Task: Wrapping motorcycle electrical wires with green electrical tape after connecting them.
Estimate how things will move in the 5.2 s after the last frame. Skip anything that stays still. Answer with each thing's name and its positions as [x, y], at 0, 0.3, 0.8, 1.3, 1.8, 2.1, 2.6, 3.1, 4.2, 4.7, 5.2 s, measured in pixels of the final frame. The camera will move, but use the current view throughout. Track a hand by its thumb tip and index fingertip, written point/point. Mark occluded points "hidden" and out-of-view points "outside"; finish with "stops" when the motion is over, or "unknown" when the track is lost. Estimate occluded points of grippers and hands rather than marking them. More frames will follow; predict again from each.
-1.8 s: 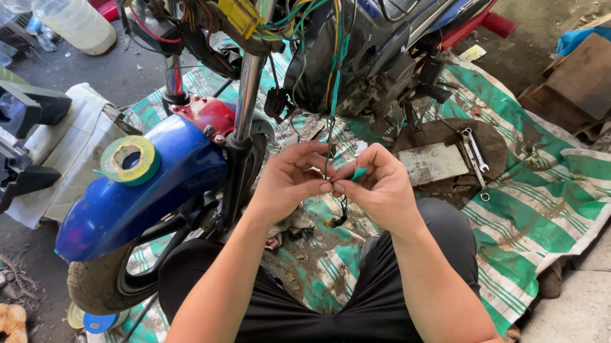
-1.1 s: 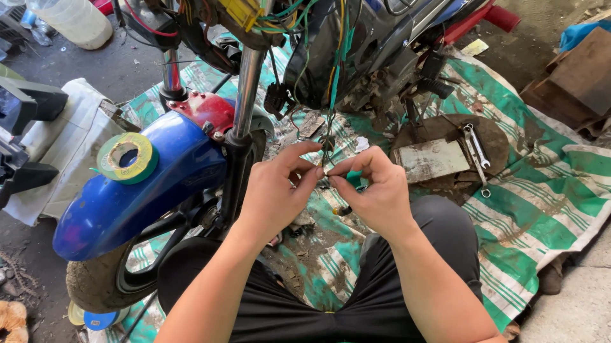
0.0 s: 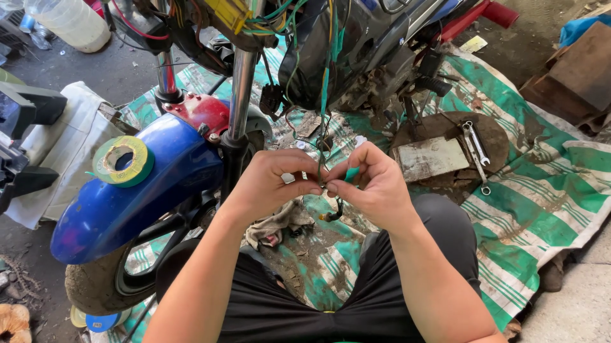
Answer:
strip of green electrical tape: [351, 173] [351, 177] [352, 175] [353, 175] [354, 171] [349, 178] [351, 176] [365, 169] [493, 145] [510, 151] [524, 157]
dark green wire with taped splice: [324, 101] [319, 100] [323, 101] [328, 99] [330, 101] [330, 100] [332, 100] [353, 96] [438, 61] [454, 56] [457, 57]
small amber bulb with black socket and leads: [332, 216] [345, 210] [333, 215] [339, 207] [332, 221] [332, 207] [329, 215] [328, 200] [415, 174] [432, 180] [438, 182]
left hand: [320, 190]/[324, 175] [323, 177]/[321, 167] [320, 178]/[322, 171] [316, 174]/[320, 176] [315, 180]/[322, 162] [316, 179]/[318, 165] [314, 176]/[321, 166] [320, 181]/[327, 162] [335, 175]/[339, 160] [360, 195]/[361, 150] [347, 176]/[348, 146]
right hand: [333, 187]/[355, 171] [329, 184]/[353, 176] [328, 182]/[352, 173] [327, 179]/[352, 174] [331, 181]/[355, 170] [326, 184]/[351, 177] [328, 182]/[351, 177] [342, 183]/[364, 173] [488, 133]/[510, 133] [513, 133]/[537, 135] [529, 138]/[558, 138]

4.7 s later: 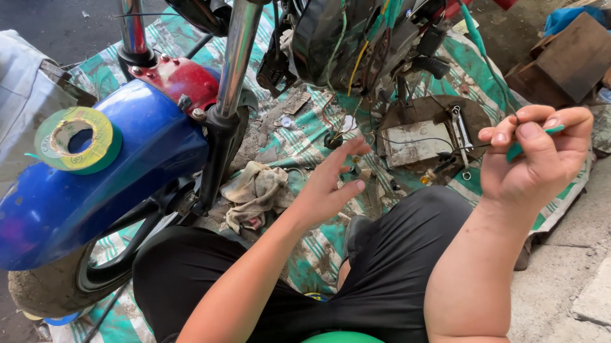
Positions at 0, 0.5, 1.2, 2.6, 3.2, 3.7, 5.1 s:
strip of green electrical tape: [523, 146] [538, 152] [539, 154] [544, 167] [538, 170] [467, 187] [467, 152]
dark green wire with taped splice: [475, 36] [480, 37] [472, 36] [452, 49] [442, 50] [403, 79] [425, 48]
small amber bulb with black socket and leads: [436, 171] [443, 175] [445, 169] [455, 180] [439, 190] [387, 194] [376, 164]
dark red sleeved wire: [379, 62] [379, 62] [379, 62] [379, 62] [415, 99] [331, 109] [331, 109]
pale green wire with thin red end: [334, 55] [334, 55] [334, 55] [344, 57] [350, 54] [306, 64] [271, 73]
left hand: [359, 185]/[362, 137] [344, 164]/[346, 131] [326, 202]/[305, 198] [345, 186]/[353, 151] [408, 227]/[424, 187] [283, 198]/[295, 167] [244, 171]/[225, 172]
right hand: [529, 126]/[555, 129] [545, 132]/[578, 135] [548, 127]/[579, 133] [557, 142]/[594, 148] [550, 146]/[582, 150] [462, 202]/[475, 183] [465, 143]/[480, 136]

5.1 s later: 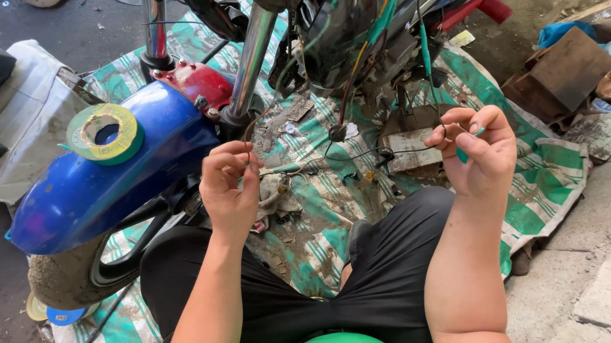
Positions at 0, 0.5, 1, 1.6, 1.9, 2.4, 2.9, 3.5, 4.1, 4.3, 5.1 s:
strip of green electrical tape: [466, 150] [472, 157] [471, 160] [472, 153] [467, 146] [458, 139] [441, 150] [353, 181] [351, 175] [352, 176] [353, 163]
dark green wire with taped splice: [426, 52] [423, 56] [418, 62] [431, 58] [433, 53] [429, 47] [372, 62] stops
small amber bulb with black socket and leads: [380, 162] [383, 166] [391, 175] [387, 178] [381, 170] [365, 174] [293, 197] hidden hidden hidden [322, 187]
dark red sleeved wire: [347, 95] [347, 95] [347, 95] [347, 106] [348, 107] [316, 108] [293, 105] [294, 105] [313, 112] [316, 113] [307, 102]
pale green wire with thin red end: [284, 74] [269, 51] [305, 60] stops
left hand: [255, 166]/[238, 165] [267, 145]/[221, 112] [332, 149]/[299, 130] [342, 159]/[330, 152] [340, 185]/[334, 177] [311, 184]/[329, 179] [303, 169]/[319, 181] [311, 174]/[317, 181] [317, 175]/[319, 188] [319, 175]/[320, 187] [318, 172]/[321, 168]
right hand: [463, 142]/[478, 135] [473, 150]/[487, 144] [470, 162]/[481, 152] [473, 154]/[483, 145] [470, 140]/[480, 134] [462, 132]/[472, 124] [444, 134]/[468, 127] [326, 193]/[358, 173] [329, 185]/[354, 171] [333, 185]/[354, 172] [329, 173]/[352, 161]

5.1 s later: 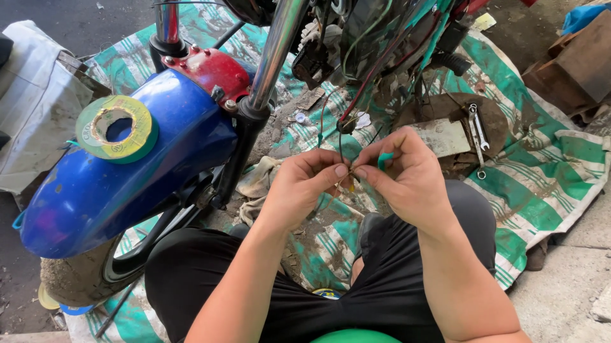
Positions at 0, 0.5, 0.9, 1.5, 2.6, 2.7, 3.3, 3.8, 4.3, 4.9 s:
strip of green electrical tape: [385, 160] [384, 159] [383, 160] [381, 163] hidden hidden [372, 162] [372, 156] [368, 165] [365, 163]
small amber bulb with black socket and leads: [349, 185] [351, 187] [361, 191] [351, 197] hidden hidden [355, 192] [351, 192] [344, 188] [349, 188]
dark red sleeved wire: [359, 95] [354, 108] [353, 105] [351, 112] [357, 100] [353, 100] [343, 99] stops
left hand: [345, 169]/[346, 164] [344, 180]/[342, 168] [340, 178]/[340, 169] [341, 173]/[342, 169] [333, 172]/[335, 166] [335, 172]/[335, 165] [337, 162]/[338, 148] [331, 159]/[331, 152] [334, 163]/[334, 162] [329, 159]/[331, 164]
right hand: [358, 171]/[384, 158] [356, 174]/[383, 159] [355, 175]/[381, 160] [359, 180]/[380, 163] [343, 175]/[366, 181] [344, 174]/[369, 175] [347, 176]/[376, 153] [346, 172]/[374, 151] [341, 175]/[371, 161] [343, 177]/[370, 157]

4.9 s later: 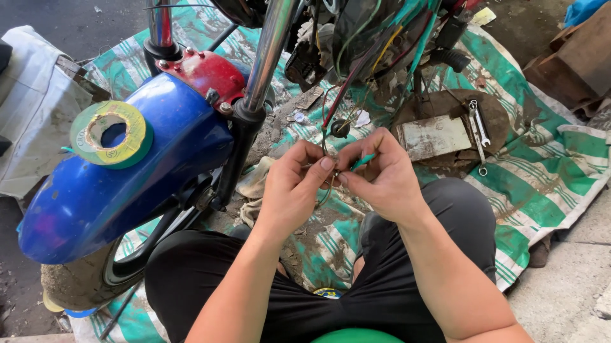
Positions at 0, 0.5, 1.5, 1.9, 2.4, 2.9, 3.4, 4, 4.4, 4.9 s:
strip of green electrical tape: [363, 162] [368, 159] [371, 156] [368, 155] [365, 154] [364, 151] [361, 169] [355, 169] [344, 174] [345, 179]
small amber bulb with black socket and leads: [347, 188] [351, 189] [353, 192] [347, 187] [347, 186] [330, 167] [332, 169] [334, 171] [335, 167] [334, 159]
dark red sleeved wire: [338, 99] [337, 98] [337, 104] [336, 95] [335, 102] [366, 111] [368, 102] [369, 106] [367, 100] [382, 108]
left hand: [326, 158]/[328, 164] [329, 161]/[330, 163] [335, 171]/[336, 145] [338, 176]/[335, 148] [340, 172]/[335, 163] [319, 165]/[327, 151] [331, 181]/[326, 159] [322, 175]/[332, 153] [331, 179]/[326, 161] [331, 183]/[343, 171]
right hand: [340, 176]/[367, 157] [349, 173]/[376, 153] [350, 172]/[375, 150] [347, 173]/[373, 146] [344, 169]/[368, 144] [357, 164]/[364, 148] [363, 174]/[353, 168] [358, 171]/[349, 163] [347, 181]/[348, 147] [344, 180]/[339, 170]

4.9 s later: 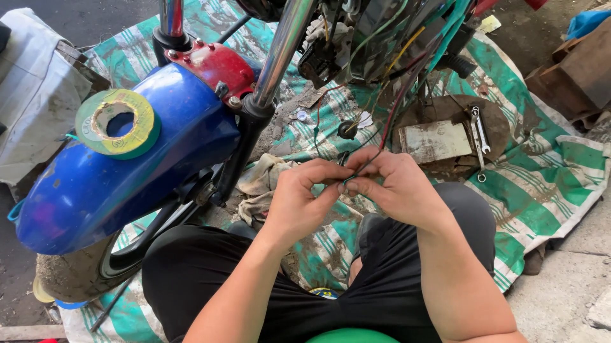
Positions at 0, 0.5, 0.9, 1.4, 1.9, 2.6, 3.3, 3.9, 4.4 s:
strip of green electrical tape: [352, 178] [352, 183] [353, 170] [349, 172] [348, 186] [351, 176] [349, 170] [344, 174] [335, 158]
small amber bulb with black socket and leads: [343, 158] [339, 155] [337, 153] [347, 161] [357, 169] [360, 179] [363, 190] [351, 188] hidden
dark red sleeved wire: [394, 110] [389, 109] [393, 106] [385, 106] [388, 114] [378, 117] [375, 107] [375, 107] [387, 106]
left hand: [338, 182]/[351, 171] [342, 185]/[343, 165] [338, 172]/[348, 163] [347, 180]/[341, 169] [351, 196]/[342, 187] [350, 180]/[345, 176] [341, 172]/[346, 165] [340, 181]/[329, 162] [338, 172]/[303, 141]
right hand: [352, 179]/[347, 169] [353, 187]/[348, 169] [358, 173]/[352, 166] [357, 172]/[348, 162] [363, 186]/[352, 154] [363, 182]/[355, 172] [354, 166]/[350, 159] [349, 170]/[343, 160] [347, 164]/[340, 157]

